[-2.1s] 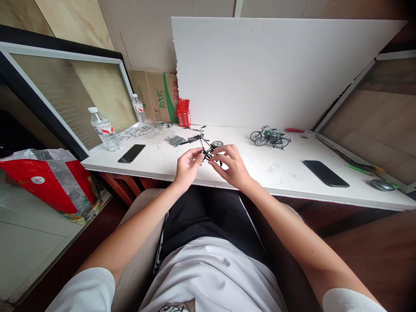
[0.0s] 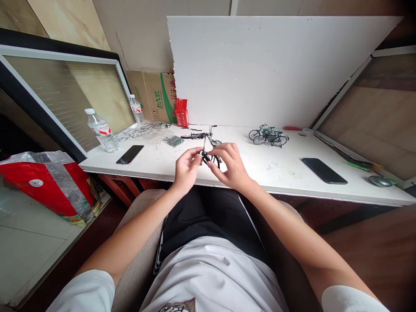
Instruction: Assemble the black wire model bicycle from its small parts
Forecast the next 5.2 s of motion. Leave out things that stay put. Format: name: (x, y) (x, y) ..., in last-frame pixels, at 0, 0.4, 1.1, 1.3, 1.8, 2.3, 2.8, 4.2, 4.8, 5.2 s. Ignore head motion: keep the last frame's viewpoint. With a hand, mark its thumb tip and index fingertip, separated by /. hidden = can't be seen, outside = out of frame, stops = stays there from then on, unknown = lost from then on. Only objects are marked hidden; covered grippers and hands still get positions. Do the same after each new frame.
right hand: (209, 164)/(206, 155) (207, 165)/(208, 155) (206, 165)/(210, 158) (206, 165)/(210, 158) (207, 164)/(209, 154) (207, 165)/(205, 157) (205, 168)/(204, 155) (205, 170)/(205, 166) stops

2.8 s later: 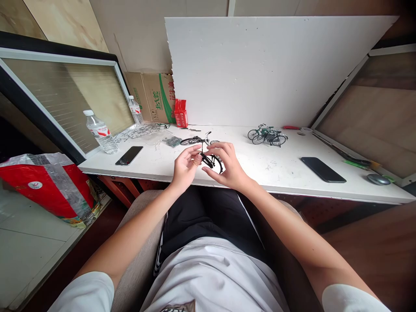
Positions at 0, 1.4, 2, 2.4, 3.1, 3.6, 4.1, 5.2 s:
black model bicycle frame with front wheel: (203, 152) (200, 150) (204, 148) (207, 145) (212, 140) stops
left hand: (203, 154)/(200, 146) (200, 151)/(196, 149) (205, 155)/(199, 146) (206, 154)/(200, 145) (207, 150)/(203, 142) (209, 154)/(208, 146) (208, 154)/(209, 150) (208, 154)/(211, 150)
right hand: (204, 168)/(203, 155) (204, 170)/(204, 166) (204, 167)/(204, 164) (204, 164)/(206, 164) (207, 159)/(205, 159) (209, 159)/(205, 161) stops

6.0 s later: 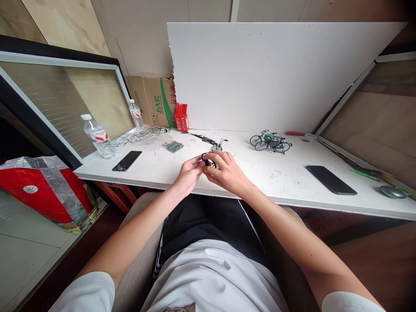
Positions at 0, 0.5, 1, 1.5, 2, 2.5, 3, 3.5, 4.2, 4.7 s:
black model bicycle frame with front wheel: (212, 148) (211, 150) (206, 148) (206, 148) (203, 147) (198, 147) (201, 147) stops
left hand: (210, 164)/(209, 158) (210, 161)/(209, 155) (205, 159)/(203, 150) (204, 157)/(205, 150) (203, 155)/(203, 149) (202, 159)/(198, 151) (205, 158)/(203, 153) (204, 159)/(193, 148) (205, 160)/(191, 166) (204, 158)/(190, 162)
right hand: (207, 170)/(206, 172) (207, 171)/(206, 171) (209, 170)/(204, 169) (208, 173)/(207, 171) (206, 175)/(200, 169) (207, 171)/(193, 163) (209, 168)/(205, 166) (210, 167)/(204, 164) (208, 169)/(204, 171) (207, 168)/(211, 173)

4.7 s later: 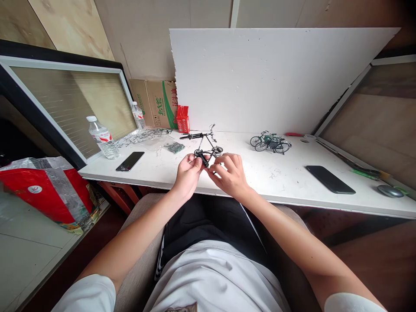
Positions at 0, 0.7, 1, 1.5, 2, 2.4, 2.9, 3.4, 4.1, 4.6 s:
black model bicycle frame with front wheel: (204, 148) (203, 149) (203, 150) (194, 152) (182, 149) (179, 153) (179, 157) stops
left hand: (206, 157)/(193, 162) (205, 159)/(198, 155) (206, 159)/(203, 155) (199, 157)/(194, 153) (183, 157)/(182, 150) (176, 160)/(179, 154) (176, 163)/(180, 159) (177, 163)/(180, 159) (175, 153)/(176, 155) (193, 158)/(196, 157)
right hand: (209, 167)/(213, 172) (210, 168)/(211, 167) (211, 168)/(213, 163) (225, 159)/(223, 154) (231, 156)/(227, 152) (218, 161)/(217, 162) (220, 161)/(220, 162) (223, 149)/(222, 153) (213, 150)/(219, 152) (217, 145)/(221, 152)

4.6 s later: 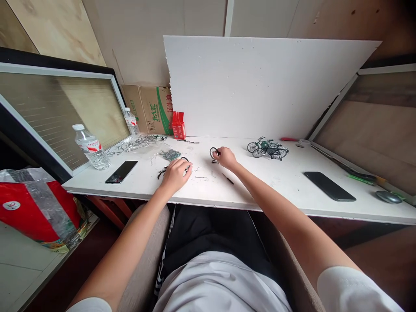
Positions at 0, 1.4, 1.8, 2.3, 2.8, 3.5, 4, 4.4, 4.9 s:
small black spoked wheel: (214, 153) (201, 172) (202, 173) (203, 174) (205, 175) stops
left hand: (190, 167)/(192, 167) (203, 176)/(198, 175) (204, 177)/(201, 176) (205, 178)/(202, 177) (207, 180)/(203, 178) (206, 181)/(203, 179) stops
right hand: (214, 152)/(218, 159) (212, 170)/(210, 171) (206, 175)/(206, 176) (206, 177)/(204, 177) (206, 176)/(208, 177) (206, 178)/(208, 178) (206, 181)/(209, 169) (206, 181)/(206, 178) (206, 180)/(206, 176)

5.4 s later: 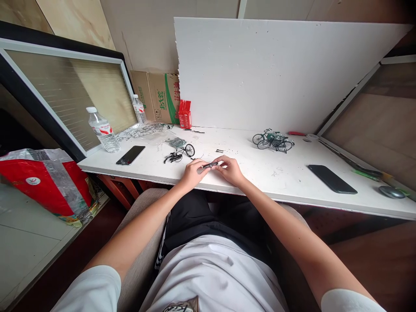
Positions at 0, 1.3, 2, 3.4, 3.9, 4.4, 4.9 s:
black model bicycle frame with front wheel: (179, 154) (179, 154) (180, 154) (179, 152) (183, 144) (190, 144) (189, 144)
small black spoked wheel: (210, 165) (209, 169) (212, 160) (210, 162) (211, 162) (211, 162) (215, 155)
left hand: (210, 168)/(211, 165) (207, 171)/(208, 170) (186, 157)/(184, 151) (178, 157)/(179, 154) (185, 149)/(184, 146) (191, 145)/(191, 145) (194, 145)/(192, 147)
right hand: (211, 165)/(212, 164) (211, 169)/(209, 169) (213, 162)/(212, 161) (211, 165)/(210, 164) (212, 165)/(210, 163) (212, 164)/(210, 164) (215, 155)/(220, 151)

